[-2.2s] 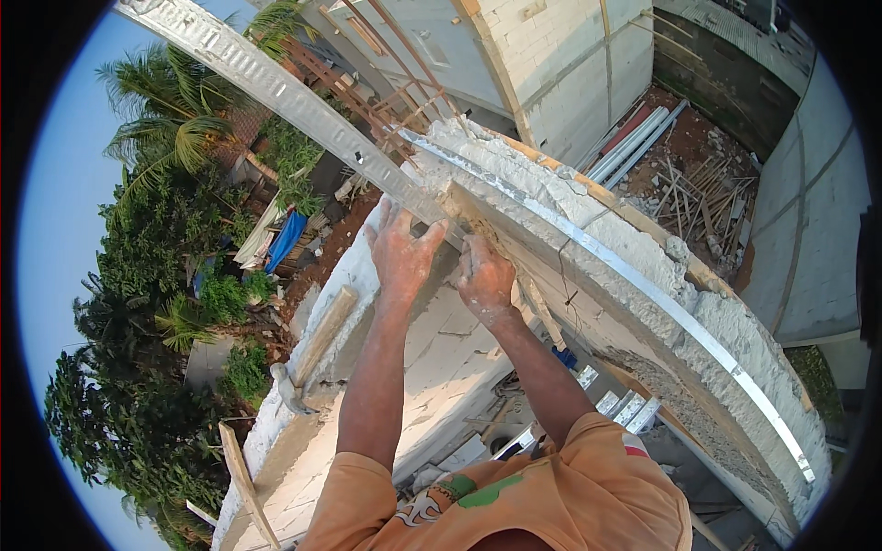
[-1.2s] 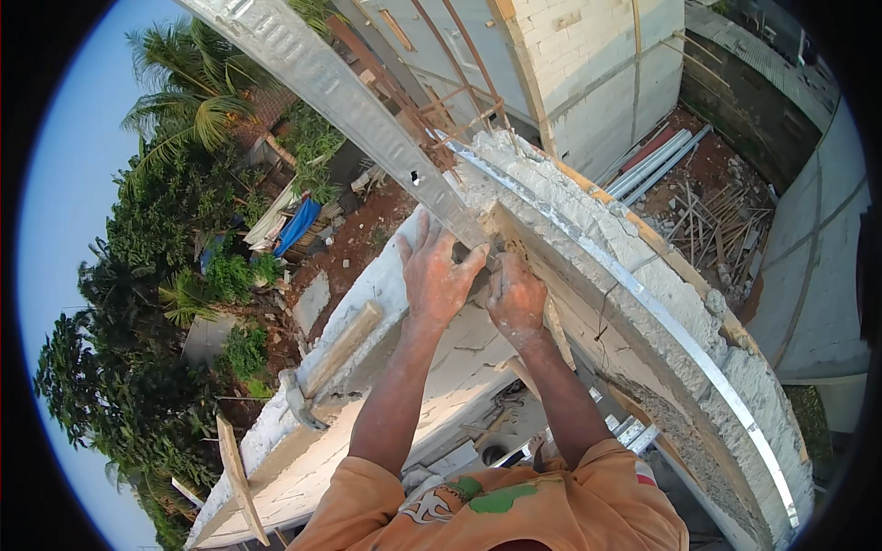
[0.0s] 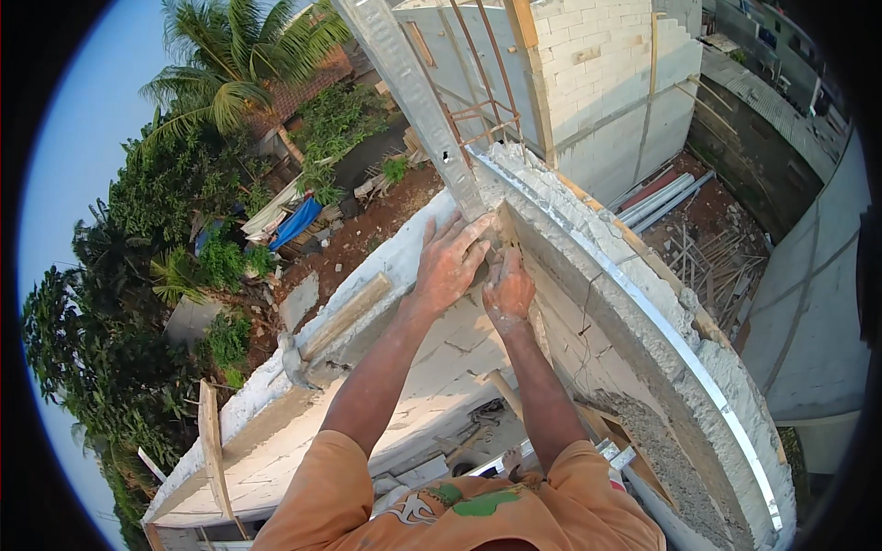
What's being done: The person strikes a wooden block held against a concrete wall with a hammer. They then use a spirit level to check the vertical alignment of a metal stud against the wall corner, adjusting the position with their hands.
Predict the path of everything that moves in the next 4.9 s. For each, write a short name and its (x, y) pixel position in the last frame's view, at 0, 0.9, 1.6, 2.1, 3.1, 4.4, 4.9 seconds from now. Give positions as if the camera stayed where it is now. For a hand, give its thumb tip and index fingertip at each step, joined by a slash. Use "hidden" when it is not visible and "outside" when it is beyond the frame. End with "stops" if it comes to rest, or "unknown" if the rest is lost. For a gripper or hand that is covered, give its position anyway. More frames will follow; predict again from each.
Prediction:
long metal stud: (425, 117) (377, 88) (385, 129) (402, 116) (400, 133) (405, 145) (397, 132)
left hand: (484, 246)/(490, 219) (485, 243)/(482, 216) (479, 229)/(465, 216) (482, 239)/(466, 224) (475, 231)/(464, 228) (477, 239)/(469, 229) (466, 240)/(450, 221)

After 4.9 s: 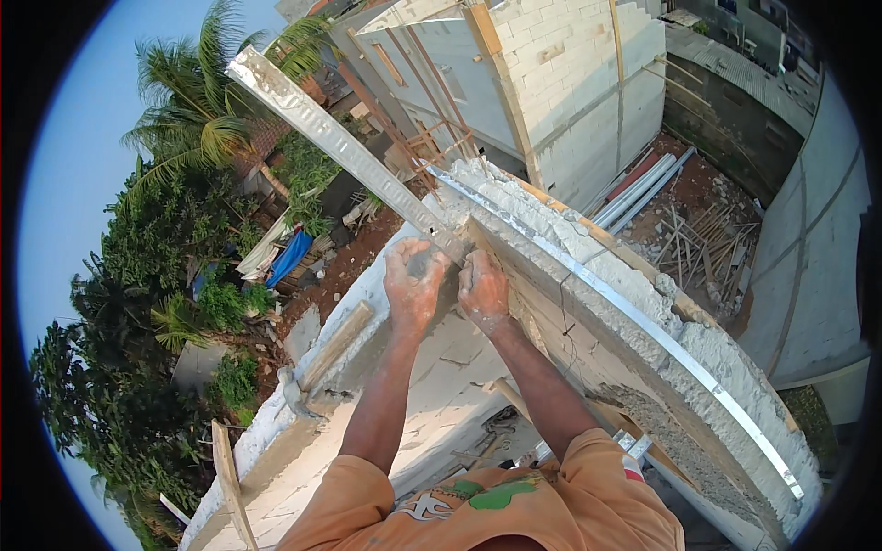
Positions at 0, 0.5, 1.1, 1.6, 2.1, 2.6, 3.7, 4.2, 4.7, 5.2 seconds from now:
long metal stud: (362, 165) (366, 158) (363, 176) (434, 121) (421, 159) (402, 165) (374, 175) (371, 172) (367, 173) (374, 170)
claw hammer with wooden handle: (322, 358) (322, 358) (322, 358) (322, 358) (324, 366) (321, 367) (527, 311) (514, 303) (514, 311) (520, 318)
left hand: (441, 260)/(423, 244) (458, 273)/(460, 249) (460, 274)/(463, 260) (475, 269)/(472, 264) (468, 265)/(472, 259) (464, 268)/(466, 261) stops
right hand: (465, 270)/(471, 264) (466, 266)/(475, 253) (463, 269)/(482, 235) (468, 284)/(487, 244) (335, 373)/(317, 358) (348, 385)/(337, 351) (506, 329)/(511, 320) (497, 330)/(500, 313) (491, 333)/(499, 324) (495, 324)/(503, 325)

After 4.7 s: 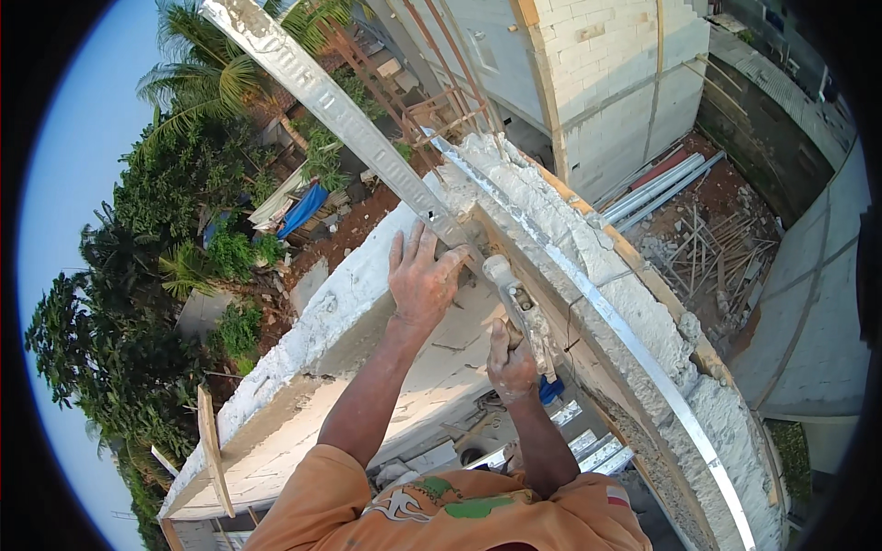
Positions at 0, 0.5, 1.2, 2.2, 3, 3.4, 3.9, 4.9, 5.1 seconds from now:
long metal stud: (364, 141) (373, 138) (370, 135) (370, 134) (379, 131) (388, 137) (384, 138) (404, 139) (409, 141)
claw hammer with wooden handle: (515, 311) (520, 322) (511, 314) (537, 321) (502, 305) (502, 305) (531, 325) (521, 313) (550, 344)
left hand: (458, 262)/(464, 249) (460, 262)/(468, 248) (459, 261)/(466, 247) (456, 263)/(465, 246) (452, 257)/(453, 242) (457, 226)/(442, 203) (455, 227)/(441, 204) (458, 226)/(443, 215) (460, 228)/(443, 219)
right hand: (487, 331)/(497, 322) (492, 324)/(501, 326) (488, 328)/(499, 320) (498, 330)/(502, 326) (482, 313)/(499, 299) (484, 309)/(502, 300) (490, 327)/(504, 319) (498, 316)/(508, 316) (516, 330)/(522, 327)

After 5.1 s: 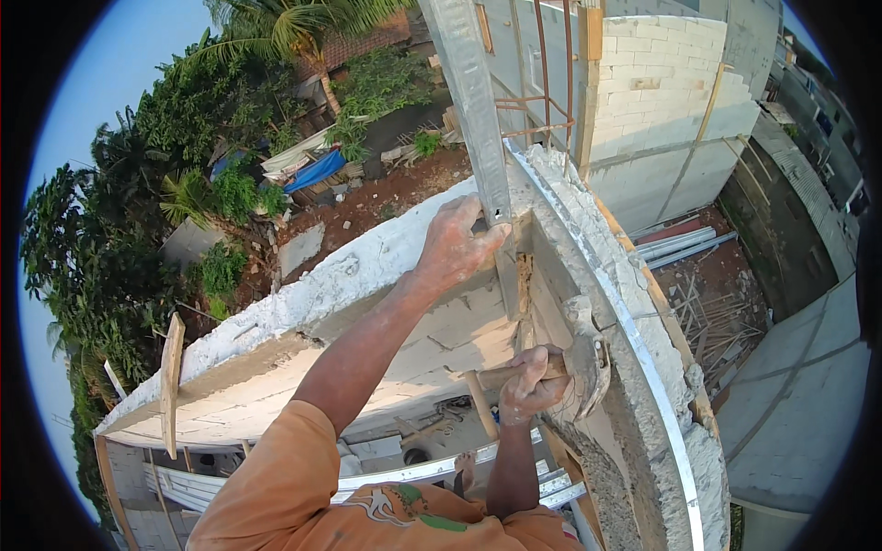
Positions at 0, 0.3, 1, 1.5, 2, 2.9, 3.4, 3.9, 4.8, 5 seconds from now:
long metal stud: (481, 131) (477, 131) (482, 138) (478, 139) (481, 135) (477, 131) (472, 131) (480, 135) (500, 181) (497, 175)
claw hammer with wooden handle: (558, 365) (554, 345) (541, 325) (558, 348) (555, 358) (540, 315) (551, 332) (549, 333) (524, 377) (515, 347)
right hand: (529, 343)/(532, 342) (524, 336)/(529, 336) (511, 324)/(523, 325) (526, 336)/(530, 339) (524, 336)/(531, 336) (515, 323)/(525, 323) (518, 330)/(526, 331) (519, 330)/(530, 331) (512, 373)/(520, 379) (505, 344)/(511, 356)

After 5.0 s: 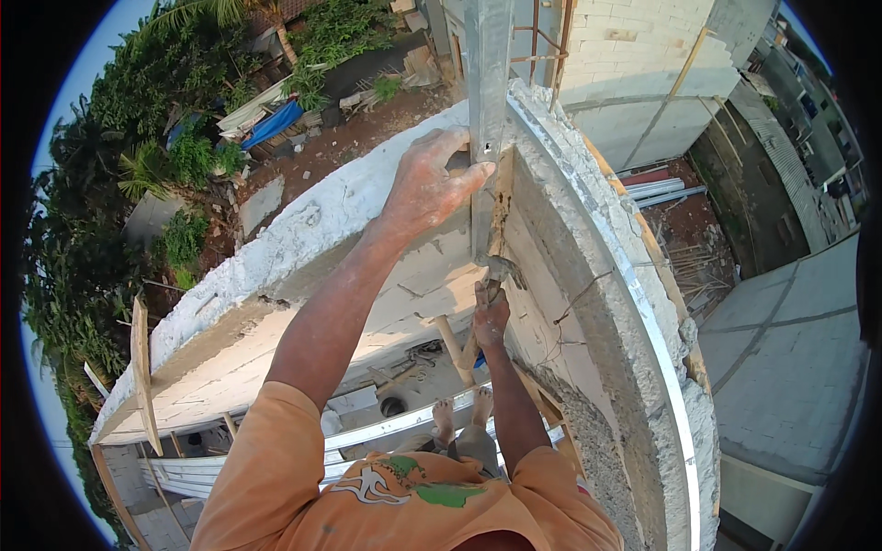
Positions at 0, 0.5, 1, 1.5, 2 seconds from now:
long metal stud: (487, 103) (505, 85) (506, 56) stops
left hand: (489, 171)/(480, 145) (494, 169)/(484, 131) (444, 131)/(435, 94) (387, 184)/(364, 141) (393, 217)/(362, 171)

